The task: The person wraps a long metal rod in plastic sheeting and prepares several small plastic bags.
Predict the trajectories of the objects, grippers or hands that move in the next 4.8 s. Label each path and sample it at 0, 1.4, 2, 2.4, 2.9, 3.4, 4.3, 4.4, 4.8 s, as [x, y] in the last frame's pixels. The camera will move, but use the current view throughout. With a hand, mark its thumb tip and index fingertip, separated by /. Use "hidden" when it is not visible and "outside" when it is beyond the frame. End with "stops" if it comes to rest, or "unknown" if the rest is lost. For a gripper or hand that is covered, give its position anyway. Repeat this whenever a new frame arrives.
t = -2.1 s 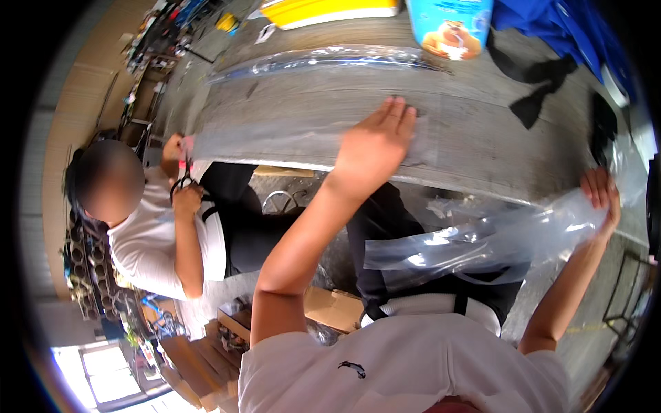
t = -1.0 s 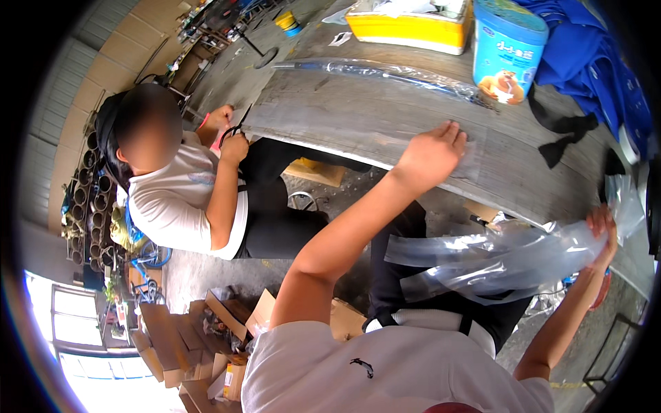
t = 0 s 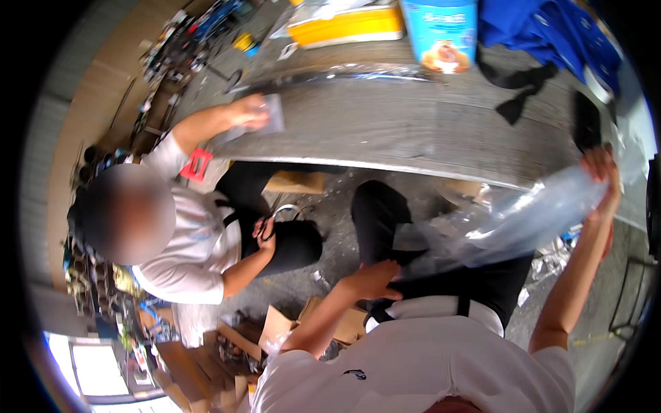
bundle of clear plastic sleeves: [547, 206] [539, 211] [541, 220] [536, 220] [510, 168] [536, 199] [535, 215] stops
clear plastic sleeve: [258, 116] [315, 144] [307, 143] [308, 143] [356, 141] hidden hidden hidden hidden
clear plastic sleeve: hidden hidden hidden hidden hidden [255, 114] [308, 129] [320, 135] [315, 142]
left hand: [404, 286]/[403, 261] [408, 136]/[404, 114] [412, 134]/[404, 113] [408, 132]/[404, 113] [490, 129]/[480, 101] [414, 279]/[416, 255] [396, 129]/[391, 114] [414, 136]/[409, 119] [413, 138]/[411, 116]
right hand: [612, 161]/[607, 160] [602, 164]/[598, 163] [605, 170]/[597, 156] [604, 169]/[595, 155] [501, 165]/[504, 119] [590, 146]/[586, 149] [595, 158]/[590, 151] stops

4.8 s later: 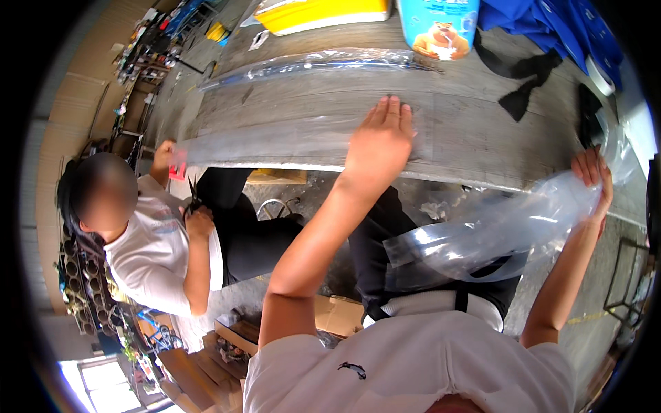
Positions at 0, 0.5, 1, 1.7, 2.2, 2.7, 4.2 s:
bundle of clear plastic sleeves: [539, 215] [534, 220] [529, 218] [511, 194] [537, 221] [538, 213] [528, 216]
clear plastic sleeve: [294, 139] [286, 141] [282, 141] [358, 172] hidden hidden hidden
clear plastic sleeve: hidden hidden hidden hidden [250, 122] [253, 112] [281, 142]
left hand: [407, 132]/[405, 107] [414, 132]/[406, 108] [415, 132]/[406, 108] [500, 176]/[496, 128] [337, 244]/[309, 208] [305, 100]/[301, 82] [404, 130]/[405, 109]
right hand: [605, 165]/[598, 155] [605, 166]/[597, 158] [604, 168]/[598, 161] [502, 185]/[500, 129] [606, 161]/[604, 167] [603, 160]/[600, 165] [601, 160]/[596, 166]

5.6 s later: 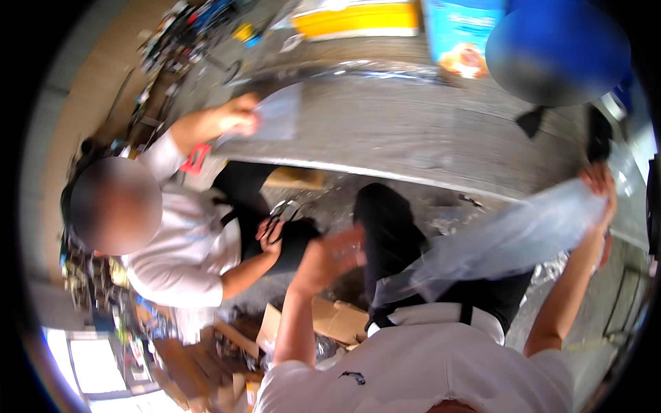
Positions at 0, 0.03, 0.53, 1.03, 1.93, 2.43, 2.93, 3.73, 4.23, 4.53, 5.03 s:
bundle of clear plastic sleeves: [537, 225] [536, 230] [536, 225] [542, 226] [537, 227] [523, 219] [534, 211] [540, 221] [544, 220] [544, 220] [534, 227]
clear plastic sleeve: [274, 114] [274, 114] [263, 116] [329, 140] [312, 142] [331, 145] [381, 208] hidden hidden hidden hidden
clear plastic sleeve: hidden hidden hidden hidden hidden hidden [249, 103] [304, 100] [338, 134] [343, 134] [303, 140]
left hand: [359, 260]/[350, 236] [343, 237]/[324, 210] [314, 97]/[314, 78] [426, 136]/[416, 114] [435, 137]/[419, 110] [475, 133]/[464, 103] [471, 233]/[467, 200] [303, 102]/[308, 85] [415, 136]/[413, 115] stops
right hand: [608, 175]/[606, 182] [609, 177]/[608, 184] [608, 177]/[604, 182] [609, 179]/[604, 184] [606, 176]/[602, 187] [578, 181]/[559, 134] [571, 168]/[562, 155] [603, 167]/[599, 176] [603, 172]/[599, 178] [605, 174]/[601, 183] [602, 178]/[598, 181]

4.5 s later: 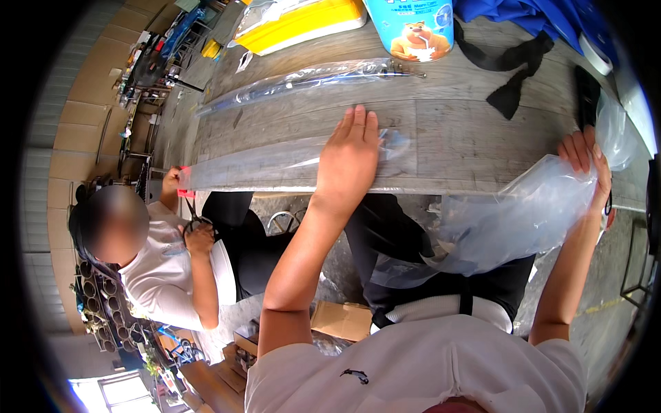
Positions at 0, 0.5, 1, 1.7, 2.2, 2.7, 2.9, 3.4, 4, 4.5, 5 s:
bundle of clear plastic sleeves: [532, 206] [524, 212] [518, 209] [490, 215] [528, 211] [530, 212] [532, 216] [535, 216] [530, 218] [515, 215] [494, 212]
clear plastic sleeve: [289, 162] [259, 172] [265, 172] [310, 244] hidden hidden hidden hidden hidden hidden hidden
clear plastic sleeve: hidden hidden hidden [163, 188] [163, 188] [219, 159] [249, 159] [279, 163] [252, 175] [249, 179] [331, 235]
left hand: [374, 140]/[370, 115] [380, 139]/[371, 115] [376, 135]/[373, 112] [491, 177]/[474, 124] [386, 291]/[383, 256] [277, 128]/[271, 110] [343, 134]/[344, 112] [378, 142]/[382, 117] [385, 139]/[382, 116] [398, 138]/[395, 114] [487, 197]/[477, 147]
right hand: [598, 147]/[594, 157] [595, 149]/[591, 152] [593, 144]/[589, 144] [472, 215]/[471, 138] [603, 148]/[601, 162] [600, 150]/[597, 156] [600, 152]/[597, 158] [600, 153]/[596, 153] [598, 154]/[594, 158] [592, 152]/[577, 137] [486, 218]/[478, 158]

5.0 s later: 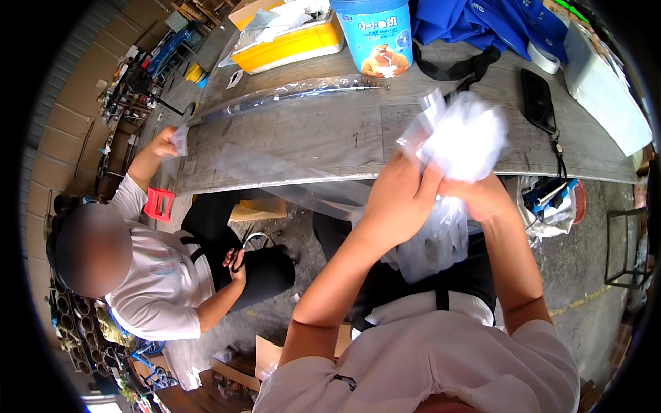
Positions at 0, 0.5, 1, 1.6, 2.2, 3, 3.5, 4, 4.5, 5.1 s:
bundle of clear plastic sleeves: [449, 181] [488, 197] [485, 192] [485, 194] [489, 203] [448, 181] [484, 184] [485, 195] stops
clear plastic sleeve: [180, 141] [180, 141] [236, 142] [270, 153] [245, 164] [288, 173] hidden hidden hidden hidden
clear plastic sleeve: hidden hidden hidden hidden hidden hidden [216, 160] [246, 159] [263, 161] [266, 163]
left hand: [441, 167]/[429, 134] [309, 243]/[284, 213] [269, 128]/[266, 122] [344, 139]/[339, 119] [343, 137]/[340, 118] [417, 140]/[407, 110] [392, 283]/[386, 263] [239, 152]/[224, 129] [343, 130]/[335, 118] [335, 137]/[337, 116]
right hand: [442, 181]/[430, 141] [544, 125]/[545, 128] [538, 124]/[539, 129] [539, 129]/[541, 133] [545, 136]/[529, 118] [441, 163]/[435, 118] [532, 126]/[523, 119] [538, 123]/[539, 129] [537, 125]/[538, 133] [536, 130]/[536, 133]

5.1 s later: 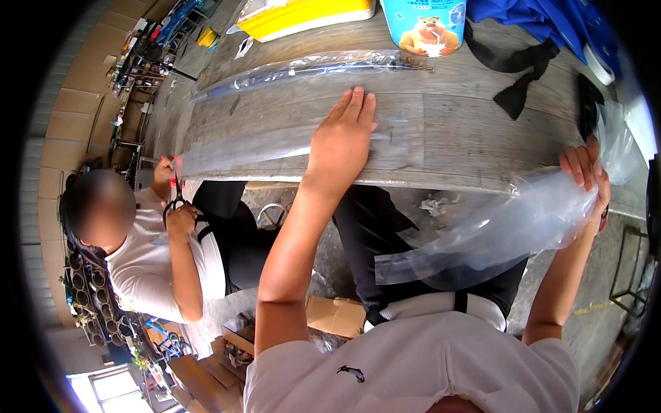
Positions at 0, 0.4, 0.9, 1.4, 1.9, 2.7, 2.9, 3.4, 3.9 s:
bundle of clear plastic sleeves: [532, 215] [530, 216] [534, 216] [496, 214] [528, 215] [528, 214] [528, 214] [534, 210] [534, 212]
clear plastic sleeve: [284, 145] [286, 142] [286, 140] [319, 183] hidden hidden hidden hidden hidden
clear plastic sleeve: hidden hidden hidden hidden [237, 134] [267, 138] [284, 140] [288, 146] [289, 147]
left hand: [369, 121]/[372, 96] [372, 121]/[372, 96] [373, 118]/[373, 95] [477, 179]/[482, 140] [388, 274]/[382, 245] [332, 121]/[324, 112] [376, 122]/[370, 103] [370, 126]/[375, 101] [368, 127]/[376, 101]
right hand: [599, 165]/[597, 166] [600, 166]/[597, 166] [595, 164]/[589, 160] [470, 220]/[460, 172] [605, 163]/[603, 158] [601, 162]/[599, 160] stops

